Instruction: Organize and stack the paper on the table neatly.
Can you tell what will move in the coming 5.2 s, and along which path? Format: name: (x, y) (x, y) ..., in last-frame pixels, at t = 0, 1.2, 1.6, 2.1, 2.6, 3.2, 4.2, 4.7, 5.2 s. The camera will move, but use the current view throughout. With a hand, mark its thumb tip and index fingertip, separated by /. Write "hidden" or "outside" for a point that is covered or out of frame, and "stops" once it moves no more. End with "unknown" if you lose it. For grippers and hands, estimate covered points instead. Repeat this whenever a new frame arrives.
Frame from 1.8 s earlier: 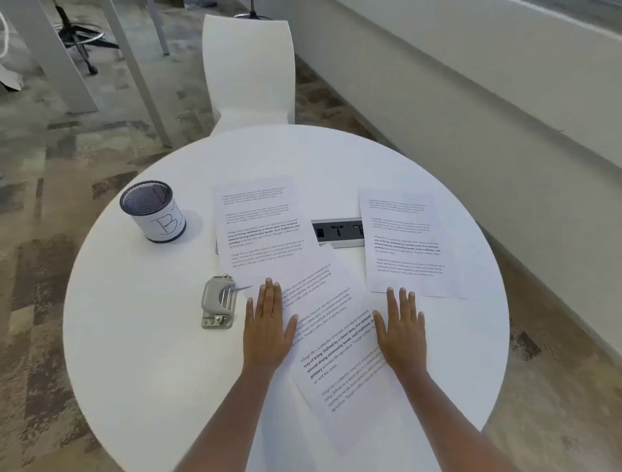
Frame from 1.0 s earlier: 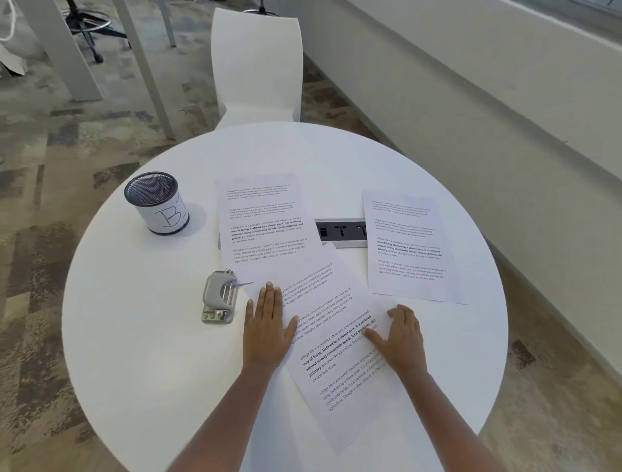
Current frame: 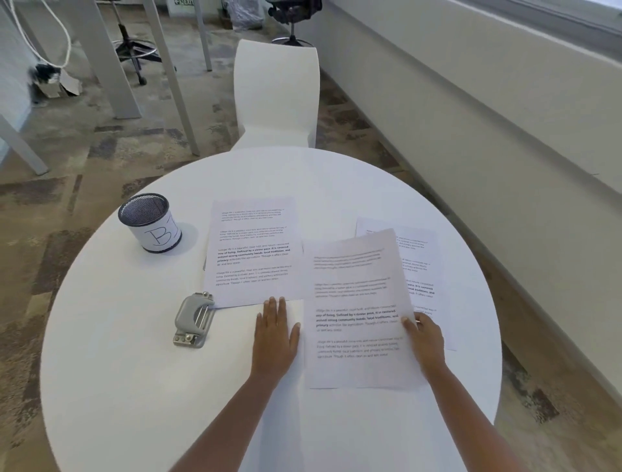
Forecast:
printed paper sheet: (358, 311) (366, 294) (360, 303) (387, 287) (349, 307) (342, 308) (322, 232) (313, 265) (293, 287)
printed paper sheet: (420, 272) (372, 276) (360, 292) (398, 269) (358, 293) (357, 293) (359, 187) hidden hidden
printed paper sheet: (254, 250) (254, 250) (253, 249) (295, 290) (307, 303) hidden hidden hidden hidden
left hand: (298, 319)/(281, 300) (329, 299)/(325, 291) (285, 287)/(270, 268) (319, 331)/(319, 321) (276, 301)/(261, 301) (292, 321)/(281, 313) (269, 237)/(270, 223) (268, 244)/(268, 243) (253, 272)/(256, 265)
right hand: (406, 320)/(404, 318) (411, 307)/(409, 316) (401, 318)/(398, 311) (424, 321)/(428, 314) (387, 339)/(388, 342) (375, 339)/(389, 329) (363, 287)/(368, 269) (359, 271)/(364, 259) (353, 329)/(354, 338)

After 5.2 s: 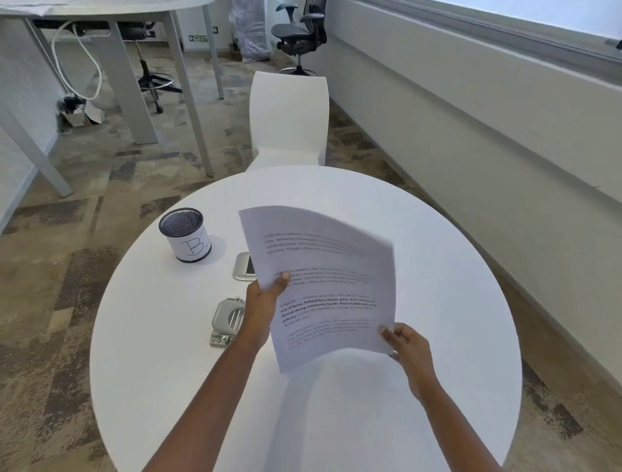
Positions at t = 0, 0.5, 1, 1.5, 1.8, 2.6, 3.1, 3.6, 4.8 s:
printed paper sheet: (326, 287) (328, 328) (355, 364) (360, 282) (359, 296) (327, 299) (349, 326) (343, 336) (323, 280)
left hand: (289, 274)/(292, 267) (297, 320)/(298, 316) (272, 337)/(277, 340) (282, 287)/(285, 276) (284, 297)/(286, 287) (284, 317)/(281, 310) (308, 353)/(305, 343) (297, 314)/(304, 311) (289, 290)/(294, 278)
right hand: (379, 328)/(380, 337) (370, 356)/(368, 342) (411, 384)/(408, 371) (417, 317)/(419, 310) (416, 324)/(417, 319) (395, 356)/(383, 360) (383, 369)/(382, 353) (396, 361)/(389, 346) (383, 352)/(382, 344)

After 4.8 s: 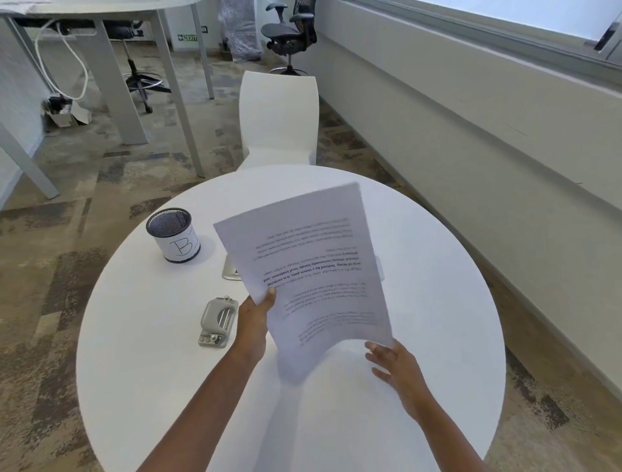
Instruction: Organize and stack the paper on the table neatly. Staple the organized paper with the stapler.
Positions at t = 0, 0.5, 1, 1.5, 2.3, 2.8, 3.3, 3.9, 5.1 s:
printed paper sheet: (311, 277) (324, 334) (339, 339) (345, 290) (327, 291) (336, 322) (340, 347) (355, 271) (327, 333)
left hand: (277, 288)/(281, 276) (291, 341)/(293, 340) (269, 320)/(272, 320) (269, 285)/(272, 269) (265, 305)/(266, 295) (292, 353)/(292, 342) (281, 356)/(286, 352) (285, 301)/(292, 292) (214, 313)/(208, 319)
right hand: (370, 347)/(369, 339) (374, 374)/(372, 362) (403, 354)/(398, 344) (410, 315)/(410, 305) (390, 344)/(413, 345) (363, 355)/(361, 342) (388, 382)/(378, 372) (390, 327)/(386, 317) (373, 362)/(365, 349)

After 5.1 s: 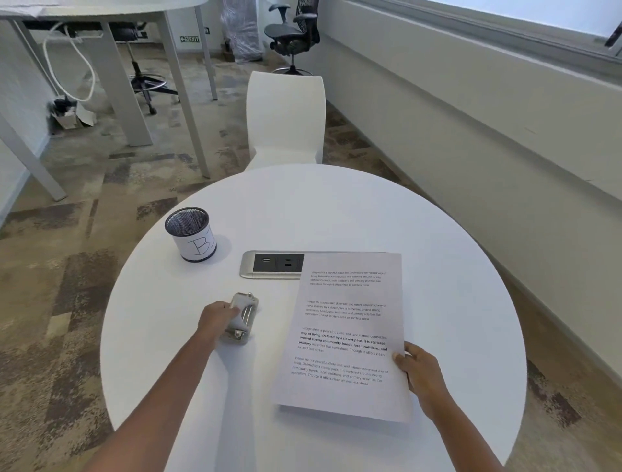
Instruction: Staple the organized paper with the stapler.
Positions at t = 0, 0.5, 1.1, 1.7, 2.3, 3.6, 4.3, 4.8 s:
printed paper sheet: (348, 331) (340, 332) (345, 336) (354, 343) (359, 341) (362, 336) (396, 344) (401, 348)
gray metal stapler: (240, 316) (268, 313) (279, 316) (289, 324) (294, 328) (300, 316) (244, 316) (240, 320)
left hand: (235, 312)/(230, 317) (265, 308)/(256, 313) (276, 308)/(269, 314) (289, 318)/(294, 319) (294, 325)/(296, 326) (300, 317)/(303, 314) (244, 311)/(243, 312) (249, 317)/(242, 322)
right hand: (396, 359)/(387, 346) (390, 360)/(381, 346) (396, 359)/(388, 348) (406, 366)/(395, 352) (408, 365)/(399, 352) (411, 361)/(403, 347) (443, 376)/(437, 361) (448, 381)/(445, 366)

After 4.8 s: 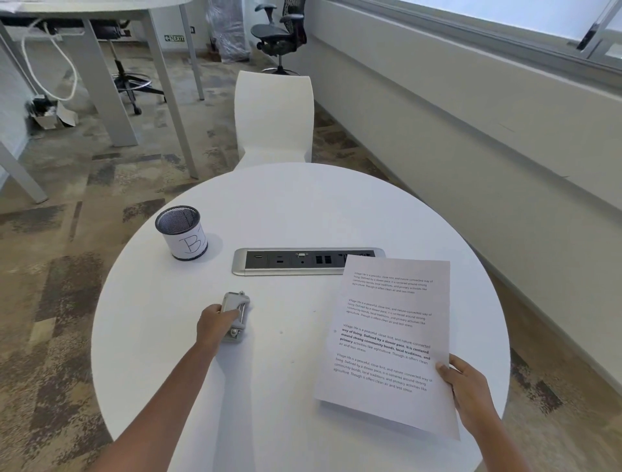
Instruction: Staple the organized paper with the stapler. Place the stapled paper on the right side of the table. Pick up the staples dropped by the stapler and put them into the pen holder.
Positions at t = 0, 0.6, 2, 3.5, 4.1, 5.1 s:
printed paper sheet: (392, 339) (394, 343) (413, 287) (424, 323) stops
left hand: (242, 312)/(236, 317) (234, 315)/(220, 311) (355, 297)/(361, 298) (355, 338)/(356, 323) (238, 331)/(245, 313) (188, 321)/(189, 315)
right hand: (437, 368)/(433, 354) (439, 374)/(434, 363) (467, 318)/(459, 314) (464, 331)/(463, 315) (342, 323)/(333, 319) (321, 303)/(318, 313)

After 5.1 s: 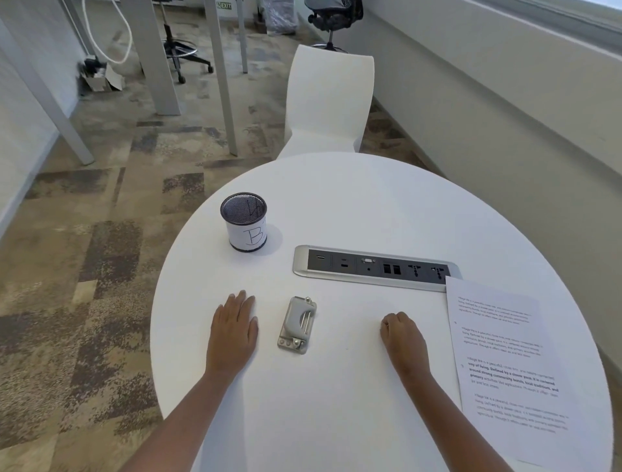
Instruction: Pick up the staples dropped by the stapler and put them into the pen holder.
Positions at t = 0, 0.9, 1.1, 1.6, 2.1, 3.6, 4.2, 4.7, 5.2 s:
left hand: (251, 322)/(247, 313) (253, 311)/(253, 296) (253, 312)/(253, 298) (253, 311)/(252, 299) (249, 318)/(248, 305) (247, 316)/(247, 302) (246, 307)/(246, 291) stops
right hand: (393, 321)/(389, 331) (254, 193)/(248, 196) (263, 201)/(257, 201) (341, 293)/(333, 290) (357, 347)/(352, 347) (323, 289)/(321, 298) (255, 194)/(251, 201) (294, 235)/(287, 233) (366, 333)/(357, 329)

